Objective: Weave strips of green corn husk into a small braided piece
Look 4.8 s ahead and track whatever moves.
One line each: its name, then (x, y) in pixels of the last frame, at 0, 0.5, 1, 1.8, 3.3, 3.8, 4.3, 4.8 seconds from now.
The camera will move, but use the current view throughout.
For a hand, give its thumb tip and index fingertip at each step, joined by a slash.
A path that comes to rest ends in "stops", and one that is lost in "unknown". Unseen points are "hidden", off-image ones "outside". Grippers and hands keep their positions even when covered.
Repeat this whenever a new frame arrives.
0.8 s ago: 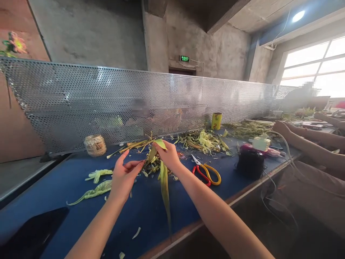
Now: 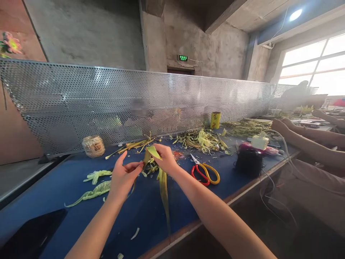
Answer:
thin brownish husk sliver: hidden (140, 188) (143, 187) (146, 186) (138, 189) (200, 156) hidden hidden
left hand: (144, 162)/(127, 150) (140, 162)/(123, 154) (144, 164)/(125, 146) (145, 162)/(125, 147) (142, 161)/(131, 150) (199, 136)/(203, 129) (159, 147)/(152, 137) (159, 178)/(156, 167)
right hand: (152, 151)/(154, 157) (152, 152)/(151, 157) (152, 151)/(154, 157) (154, 148)/(158, 154) (171, 138)/(171, 145) unknown

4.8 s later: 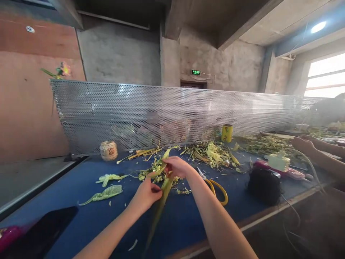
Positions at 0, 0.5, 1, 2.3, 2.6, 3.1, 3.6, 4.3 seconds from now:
long pale green corn husk strip: (164, 193) (144, 177) (148, 178) (155, 198) (157, 208) (169, 202) (167, 208) (167, 205)
short curved green husk strip: (166, 155) (160, 204) (153, 211) stops
left hand: (162, 190)/(160, 177) (140, 171)/(134, 161) (145, 174)/(138, 158) (141, 173)/(141, 150) (144, 170)/(136, 151) (143, 173)/(143, 160) (151, 179)/(148, 163) (148, 176)/(142, 159)
right hand: (162, 159)/(166, 164) (154, 190)/(164, 195) (150, 167)/(153, 167) (155, 170)/(160, 177) (151, 178)/(157, 184) (150, 175)/(155, 178) (157, 176)/(160, 180) (153, 176)/(157, 179)

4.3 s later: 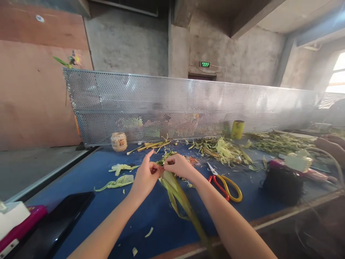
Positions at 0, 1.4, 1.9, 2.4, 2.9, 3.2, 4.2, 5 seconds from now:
long pale green corn husk strip: (181, 196) hidden hidden outside (130, 213) (155, 200) (177, 197) (183, 202)
long dark green husk leaf: hidden (181, 172) (130, 156) (115, 164) (112, 176) stops
right hand: (166, 167)/(170, 170) (184, 148)/(183, 149) (145, 138)/(144, 139) (136, 149)/(136, 149) (125, 189)/(135, 193) (148, 172)/(155, 182) (162, 158)/(160, 160) (171, 173)/(174, 181)

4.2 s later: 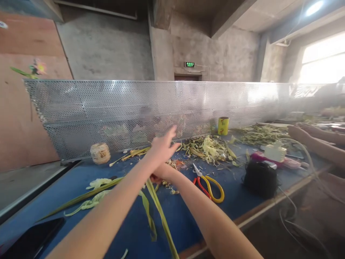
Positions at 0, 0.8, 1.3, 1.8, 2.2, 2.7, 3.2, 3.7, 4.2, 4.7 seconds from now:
long pale green corn husk strip: (158, 209) (162, 215) (152, 218) (152, 221) (161, 217) (157, 216) (151, 209) (157, 210) (157, 215) (149, 210)
left hand: (181, 144)/(177, 125) (147, 184)/(146, 162) (144, 184)/(142, 159) (143, 183)/(143, 159) (145, 182)/(137, 159) (144, 182)/(136, 157) (139, 174)/(127, 155) (144, 182)/(137, 160) (144, 183)/(139, 160) (140, 177)/(133, 152)
right hand: (141, 168)/(139, 170) (150, 185)/(153, 193) (145, 186)/(147, 194) (145, 184)/(149, 190) (141, 181)/(148, 188) (144, 179)/(150, 186) (143, 172)/(148, 179) (145, 179)/(153, 181) (143, 180)/(150, 184) (146, 167)/(154, 172)

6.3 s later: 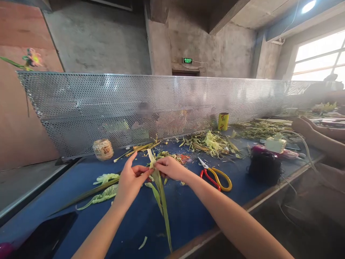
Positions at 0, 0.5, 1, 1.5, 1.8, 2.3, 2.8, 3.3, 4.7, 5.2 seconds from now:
long pale green corn husk strip: (162, 196) (161, 205) (122, 184) (147, 193) (158, 196) (162, 190) (160, 192) (161, 193) (167, 189) (163, 193)
narrow white-tipped husk strip: hidden (176, 155) (181, 148) (192, 143) (181, 155) (158, 177) (156, 180) (156, 179) (157, 175) (158, 183)
left hand: (154, 168)/(138, 151) (165, 192)/(155, 154) (116, 173)/(128, 141) unknown
right hand: (156, 166)/(160, 173) (176, 147)/(174, 153) (180, 146)/(180, 147) (186, 142)/(184, 142) (182, 143)/(180, 149) (155, 171)/(164, 173) (157, 171)/(160, 181) (155, 171)/(158, 178) (155, 172)/(162, 177) (157, 175)/(166, 176)

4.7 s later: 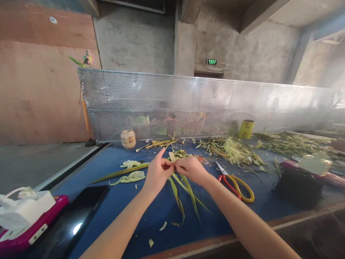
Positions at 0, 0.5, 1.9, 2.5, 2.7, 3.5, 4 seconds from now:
long pale green corn husk strip: (187, 183) (183, 186) (188, 191) (186, 188) (184, 188) (184, 185) (181, 179)
narrow white-tipped husk strip: (178, 169) (179, 176) (178, 173) (180, 168) (181, 170) (176, 166) (176, 155)
left hand: (174, 165)/(165, 147) (176, 168)/(167, 150) (172, 163)/(165, 141) (170, 157)/(157, 145) (179, 162)/(161, 150) (176, 164)/(163, 149) (175, 162)/(163, 143)
right hand: (177, 166)/(183, 172) (179, 169)/(187, 172) (175, 164)/(183, 172) (177, 164)/(185, 173) (178, 156)/(185, 164) (178, 164)/(182, 170) (176, 158)/(182, 164)

